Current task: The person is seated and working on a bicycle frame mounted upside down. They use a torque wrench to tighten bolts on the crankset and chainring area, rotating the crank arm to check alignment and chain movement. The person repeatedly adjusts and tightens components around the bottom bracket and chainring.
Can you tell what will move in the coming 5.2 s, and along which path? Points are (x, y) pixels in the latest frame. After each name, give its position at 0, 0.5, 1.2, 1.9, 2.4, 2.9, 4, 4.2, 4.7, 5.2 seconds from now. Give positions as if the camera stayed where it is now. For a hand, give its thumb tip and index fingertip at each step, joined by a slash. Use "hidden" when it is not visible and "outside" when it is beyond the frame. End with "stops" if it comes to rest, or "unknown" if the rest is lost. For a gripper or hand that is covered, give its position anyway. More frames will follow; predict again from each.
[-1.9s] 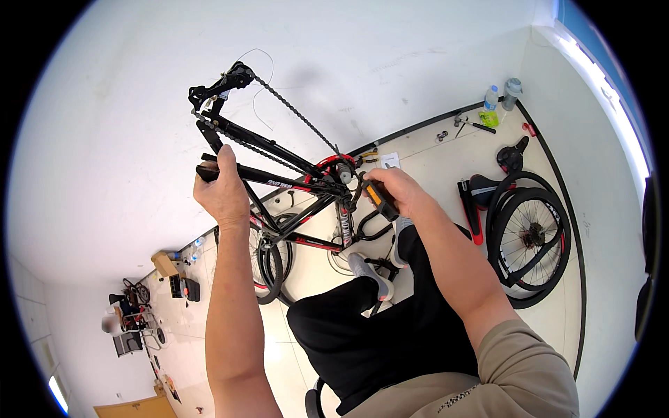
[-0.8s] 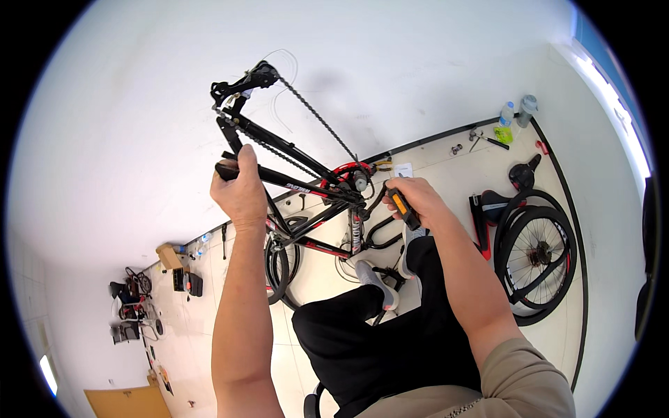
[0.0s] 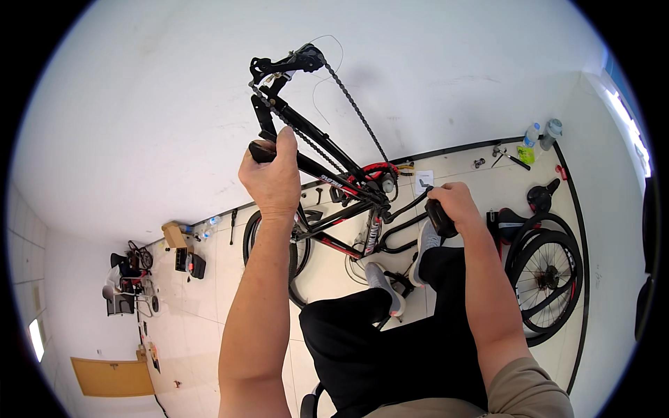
black pedal with orange reflector: (440, 217) (417, 218) (423, 216) (425, 220) (430, 219) (426, 219) (416, 217) (413, 218) (416, 218) (420, 220)
black crank arm: (409, 206) (394, 206) (397, 207) (402, 205) (405, 204) (402, 205) (394, 208) (393, 206) (394, 208) (400, 208)
right hand: (432, 193)/(433, 201) (409, 194)/(403, 202) (419, 189)/(411, 196) (418, 195)/(426, 194) (428, 193)/(431, 196) (421, 194)/(425, 199) (408, 190)/(403, 202) (406, 191)/(397, 200) (408, 189)/(406, 202) (416, 196)/(427, 198)

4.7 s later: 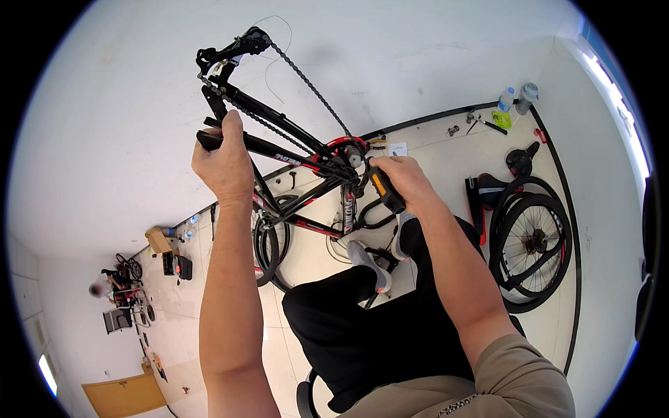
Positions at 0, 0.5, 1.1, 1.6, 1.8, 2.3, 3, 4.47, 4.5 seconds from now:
right hand: (374, 160)/(374, 173) (384, 167)/(397, 168) (389, 161)/(400, 167) (383, 161)/(389, 169) (375, 161)/(371, 175) (371, 165)/(380, 175) (376, 162)/(378, 174) (387, 165)/(397, 166) (388, 164)/(397, 165)

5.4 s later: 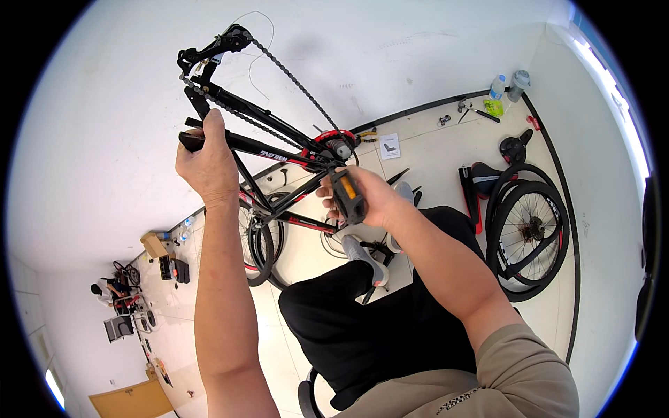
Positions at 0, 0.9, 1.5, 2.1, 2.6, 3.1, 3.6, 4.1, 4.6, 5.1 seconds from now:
black pedal with orange reflector: (349, 196) (365, 186) (392, 183) (401, 180) (356, 191) (366, 187) (354, 193) (359, 191) stops
black crank arm: (332, 170) (344, 166) (364, 169) (368, 170) (337, 169) (346, 170) (336, 169) stops
right hand: (340, 169)/(327, 184) (353, 159)/(345, 173) (387, 158)/(392, 160) (390, 153)/(399, 156) (344, 164)/(338, 176) (349, 158)/(350, 171) (343, 164)/(335, 176) (349, 164)/(339, 176) stops

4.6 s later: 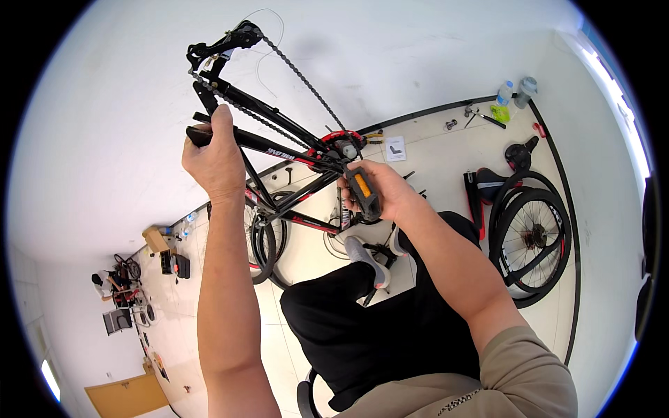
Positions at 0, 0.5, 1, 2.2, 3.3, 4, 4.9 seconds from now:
black pedal with orange reflector: (365, 192) (366, 195) (373, 191) (406, 182) (389, 188) (408, 180) (402, 180)
black and red bicycle frame: (300, 158) (291, 160) (293, 163) (294, 180) stops
black crank arm: (344, 168) (345, 169) (349, 164) (368, 175) (361, 178) (374, 172) (367, 174)
left hand: (222, 107)/(223, 130) (227, 105)/(228, 129) (232, 106)/(232, 133) (245, 108)/(243, 130) (241, 109)/(240, 132) (241, 109)/(240, 133) (242, 105)/(240, 126)
right hand: (353, 164)/(346, 175) (356, 166)/(345, 173) (369, 157)/(349, 173) (426, 150)/(392, 162) (404, 168)/(382, 174) (417, 166)/(413, 160) (423, 188)/(418, 175)

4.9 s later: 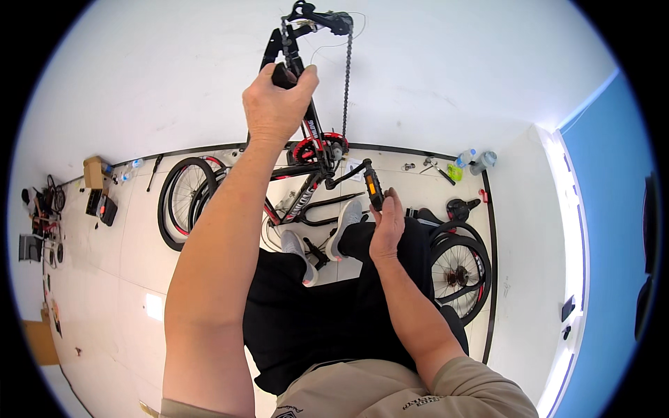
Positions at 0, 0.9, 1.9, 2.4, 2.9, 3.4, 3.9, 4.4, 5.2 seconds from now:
black pedal with orange reflector: (374, 189) (374, 191) (360, 190) (359, 188) (359, 189) (361, 190) (364, 189) (360, 192) (355, 199)
left hand: (313, 71)/(293, 85) (306, 70)/(287, 88) (296, 68)/(276, 85) (296, 67)/(277, 84) (297, 68)/(277, 86) (295, 67)/(276, 84) (296, 65)/(277, 83) stops
right hand: (391, 200)/(387, 191) (401, 182)/(391, 178) (366, 167)/(347, 171) (361, 167)/(350, 173) (361, 165)/(350, 172) (362, 164)/(353, 171) (364, 163)/(351, 168) (361, 166)/(345, 169) (366, 176)/(351, 181)

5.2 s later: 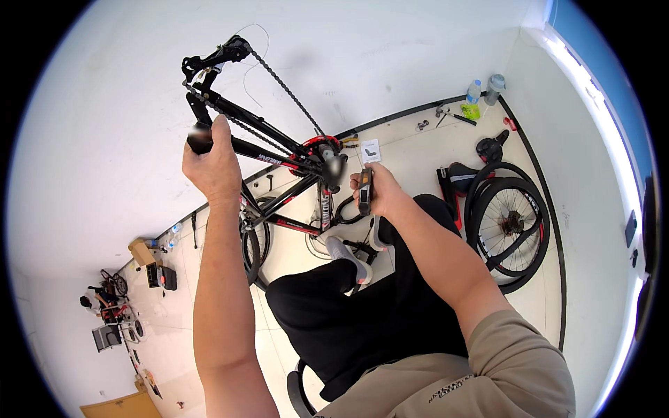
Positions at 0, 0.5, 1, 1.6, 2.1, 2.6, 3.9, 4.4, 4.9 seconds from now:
black pedal with orange reflector: (366, 191) (344, 199) (344, 205) (367, 179) (359, 201) (364, 203) (365, 185) (363, 184) (368, 183)
left hand: (221, 116)/(219, 140) (219, 117)/(219, 140) (219, 120)/(217, 141) (230, 120)/(227, 141) (232, 126)/(228, 147) (231, 120)/(228, 142) (224, 119)/(220, 141) stops
right hand: (367, 163)/(353, 175) (344, 174)/(337, 173) (338, 181)/(332, 183) (377, 169)/(372, 168) (364, 188)/(360, 180) (362, 204)/(363, 197) (366, 190)/(372, 170) (373, 200)/(369, 172) (375, 203)/(375, 174)

